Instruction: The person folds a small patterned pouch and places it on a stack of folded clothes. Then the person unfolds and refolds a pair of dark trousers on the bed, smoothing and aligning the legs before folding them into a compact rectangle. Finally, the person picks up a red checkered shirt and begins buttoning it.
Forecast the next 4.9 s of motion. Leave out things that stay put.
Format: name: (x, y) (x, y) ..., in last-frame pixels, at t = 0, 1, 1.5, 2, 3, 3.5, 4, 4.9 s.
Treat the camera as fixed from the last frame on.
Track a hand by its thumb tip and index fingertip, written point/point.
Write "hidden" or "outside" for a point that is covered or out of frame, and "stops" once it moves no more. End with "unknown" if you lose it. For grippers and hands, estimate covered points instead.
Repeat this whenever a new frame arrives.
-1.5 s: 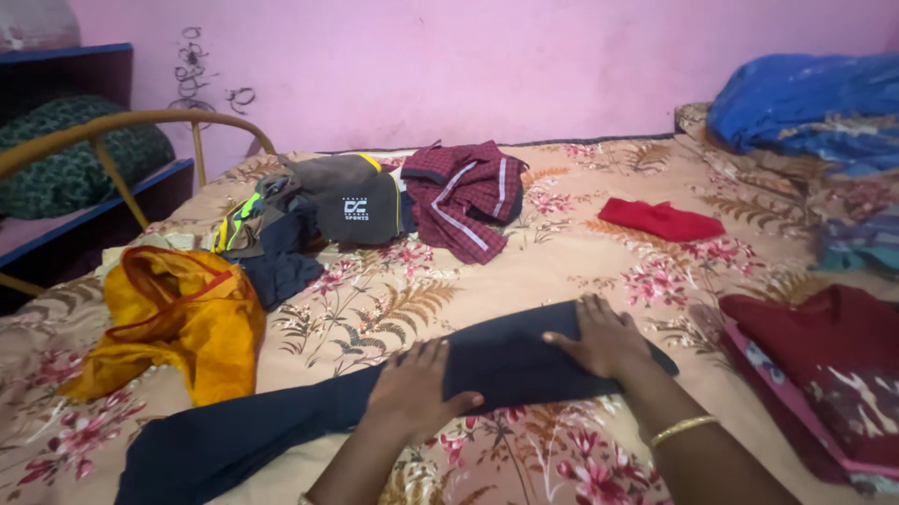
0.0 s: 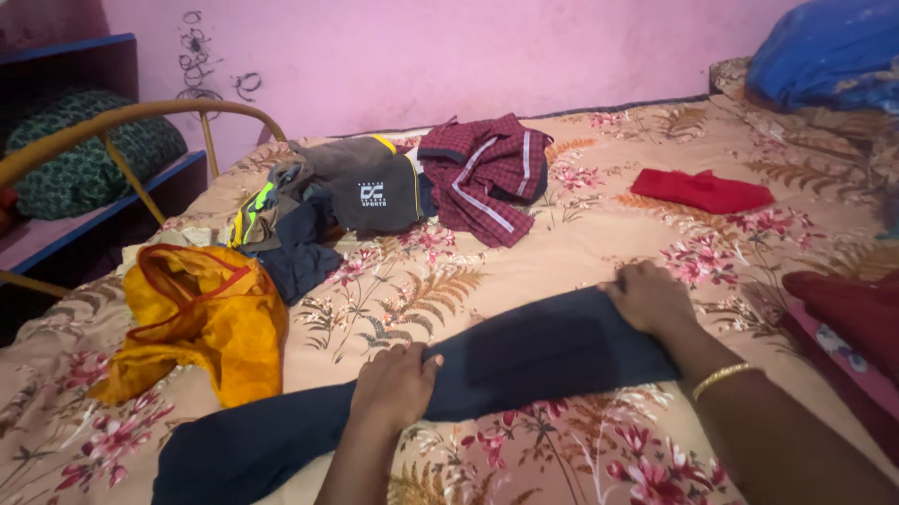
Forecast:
dark navy trousers: (447, 375) (447, 375) (447, 375) (447, 375) (456, 388) (464, 372) (474, 370) (494, 359)
left hand: (436, 357)/(418, 354) (434, 356)/(419, 348) (432, 357)/(419, 352) (432, 356)/(419, 350) (394, 437)/(315, 430) (376, 369)/(337, 374) (378, 357)/(325, 385) (361, 373)/(342, 360)
right hand: (603, 286)/(624, 274) (624, 269)/(635, 269) (448, 412)/(455, 344) (560, 330)/(584, 284) (517, 373)/(526, 318) (511, 373)/(526, 317) (495, 391)/(499, 322) (393, 383)/(397, 373)

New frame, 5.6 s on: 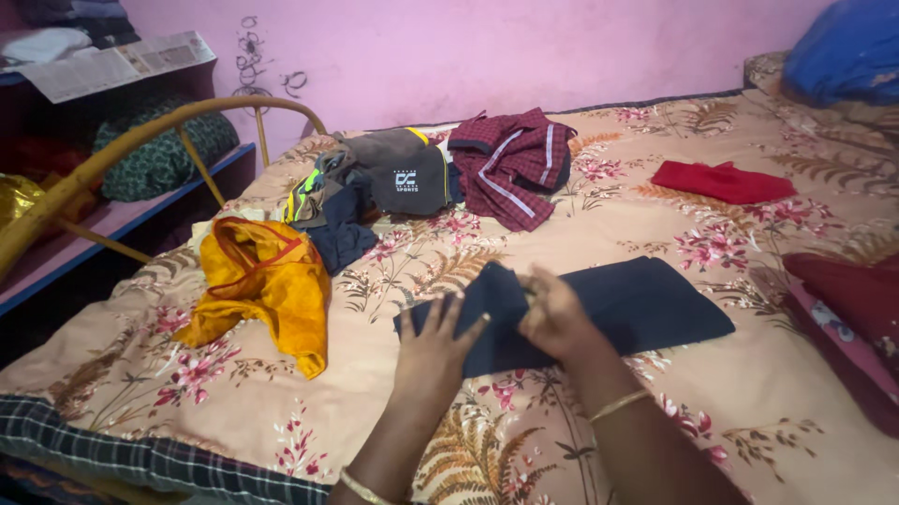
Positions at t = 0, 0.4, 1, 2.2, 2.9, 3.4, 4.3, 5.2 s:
dark navy trousers: (576, 311) (574, 316) (566, 313) (543, 299) stops
left hand: (448, 350)/(481, 308) (449, 362)/(491, 335) (488, 330)/(478, 336) (505, 357)/(499, 307) (540, 318)/(519, 288) (546, 342)/(535, 285) (552, 342)/(517, 286) (554, 343)/(519, 286)
right hand: (531, 271)/(515, 271) (484, 310)/(490, 280) (522, 310)/(528, 282) (601, 280)/(630, 255) (574, 285)/(610, 254) (493, 334)/(494, 295) (595, 275)/(630, 249) (627, 281)/(667, 270)

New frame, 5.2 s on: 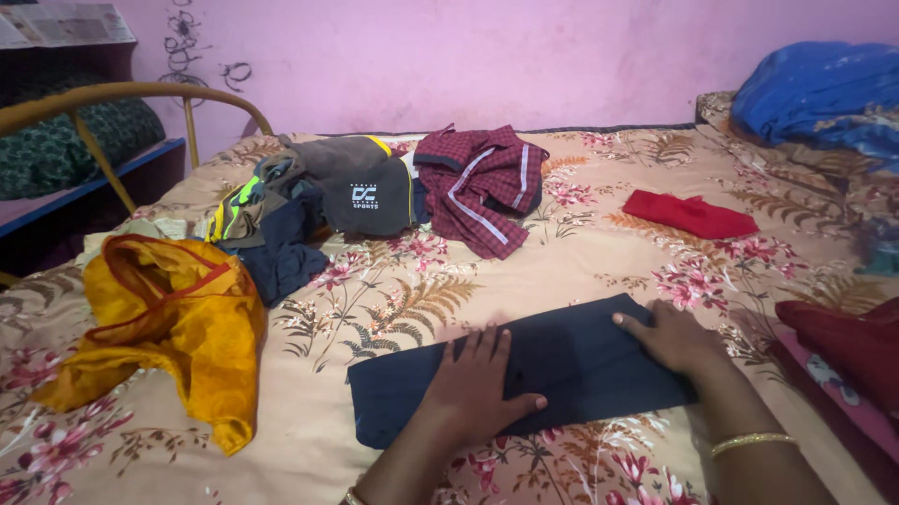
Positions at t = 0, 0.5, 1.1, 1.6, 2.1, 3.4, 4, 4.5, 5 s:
dark navy trousers: (545, 365) (545, 365) (545, 365) (545, 365) (545, 365) (545, 365) (545, 365) (545, 365) (556, 382)
left hand: (544, 402)/(499, 328) (532, 405)/(501, 333) (541, 401)/(497, 328) (525, 402)/(514, 336) (542, 398)/(498, 328) (540, 401)/(498, 329) (527, 400)/(519, 332) (416, 369)/(381, 342) (410, 382)/(369, 319)
right hand: (612, 318)/(649, 305) (505, 387)/(514, 322) (593, 323)/(637, 289) (489, 401)/(479, 330) (603, 322)/(636, 287) (568, 343)/(601, 301) (471, 367)/(476, 323) (459, 388)/(482, 337) (449, 404)/(480, 341)

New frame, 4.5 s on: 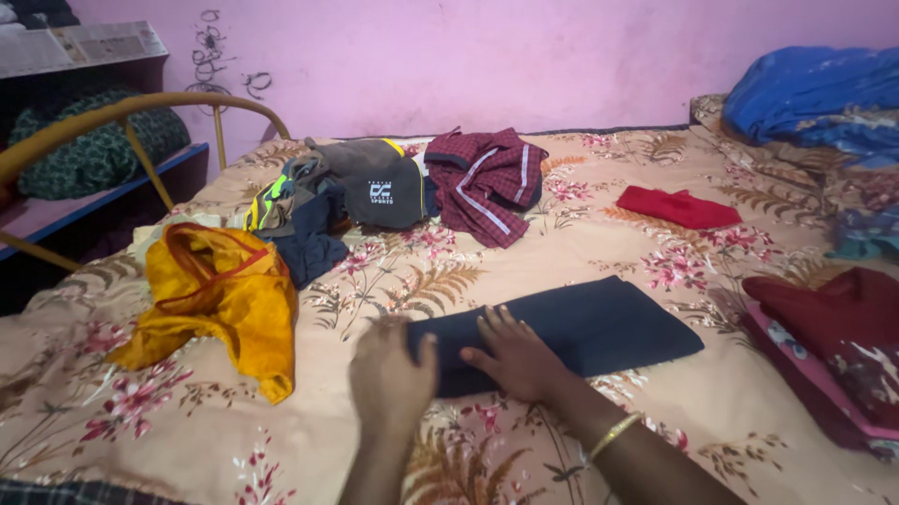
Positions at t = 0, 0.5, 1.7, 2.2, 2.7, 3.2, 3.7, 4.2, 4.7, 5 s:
dark navy trousers: (551, 331) (544, 338) (342, 310) (301, 341) stops
red checkered shirt: (483, 182) (483, 182) (483, 182) (483, 182) (476, 204) (493, 304) (492, 302) (483, 320) (462, 308) (500, 257)
left hand: (428, 334)/(399, 313) (423, 350)/(387, 299) (242, 346)/(193, 300) (357, 364)/(311, 317) (392, 299)/(348, 259) (440, 260)/(444, 261) (525, 311)/(511, 253) (434, 255)/(439, 216) (400, 166)/(405, 160) (310, 52)/(314, 52)
right hand: (465, 354)/(484, 315) (456, 367)/(482, 317) (252, 365)/(273, 313) (470, 249)/(476, 217) (493, 309)/(480, 310) (552, 272)/(545, 259) (524, 259)/(519, 256) (536, 245)/(529, 226) (492, 267)/(496, 237) (655, 95)/(632, 86)

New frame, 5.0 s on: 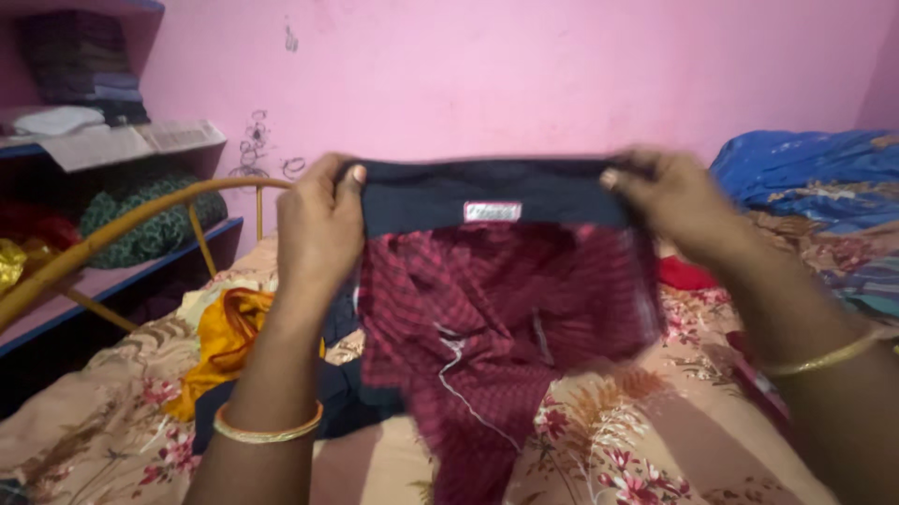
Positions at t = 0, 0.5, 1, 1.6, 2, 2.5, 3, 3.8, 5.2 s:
red checkered shirt: (499, 309) (579, 370) (536, 373) (524, 422) (523, 423) (544, 408) (545, 430) (549, 427) (551, 416)
left hand: (358, 160)/(359, 159) (445, 249)/(443, 228) (426, 266)/(409, 260) (518, 372)/(521, 358) (474, 371)/(475, 371) outside/(540, 484) (531, 405)/(519, 401) (542, 370)/(538, 372) (520, 335)/(518, 326)
right hand: (612, 183)/(596, 175) (621, 208)/(603, 204) (588, 260)/(598, 268) (517, 332)/(515, 347) (524, 351)/(525, 351) (536, 337)/(536, 344) (538, 369)/(545, 378) (571, 380)/(569, 390) (582, 350)/(585, 362)

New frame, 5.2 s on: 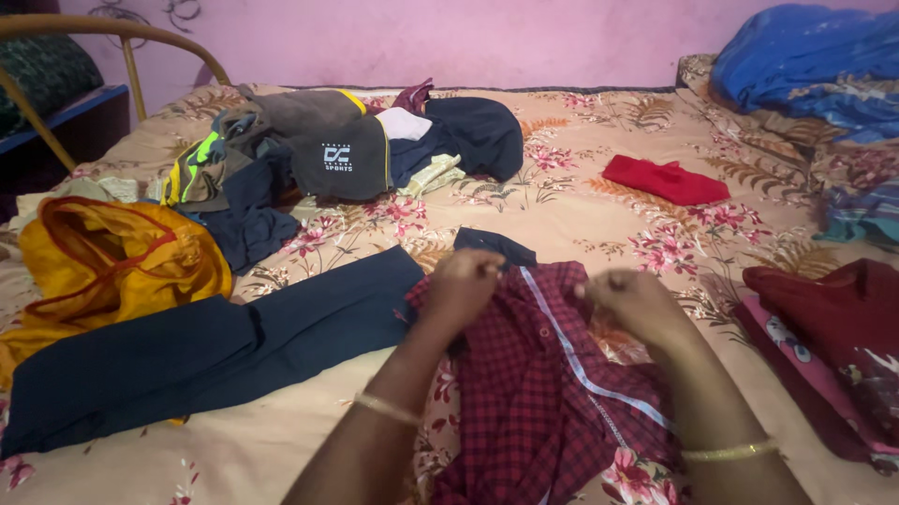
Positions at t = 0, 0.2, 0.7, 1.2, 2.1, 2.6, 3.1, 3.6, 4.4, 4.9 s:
red checkered shirt: (541, 382) (537, 365) (527, 349) (525, 353) (530, 359) (532, 362) (530, 344) (531, 334) stops
left hand: (503, 274)/(501, 261) (514, 270)/(519, 254) (507, 245)/(497, 247) (516, 240)/(513, 230) (539, 280)/(524, 276) (528, 288)/(519, 289) (537, 265)/(532, 255) (542, 246)/(539, 241) (551, 255)/(542, 241) (544, 249)/(541, 239)
right hand: (581, 294)/(582, 307) (543, 269)/(547, 267) (530, 257)/(532, 251) (527, 261)/(522, 253) (548, 275)/(547, 285) (547, 286)/(551, 296) (558, 249)/(555, 250) (564, 246)/(572, 239) stops

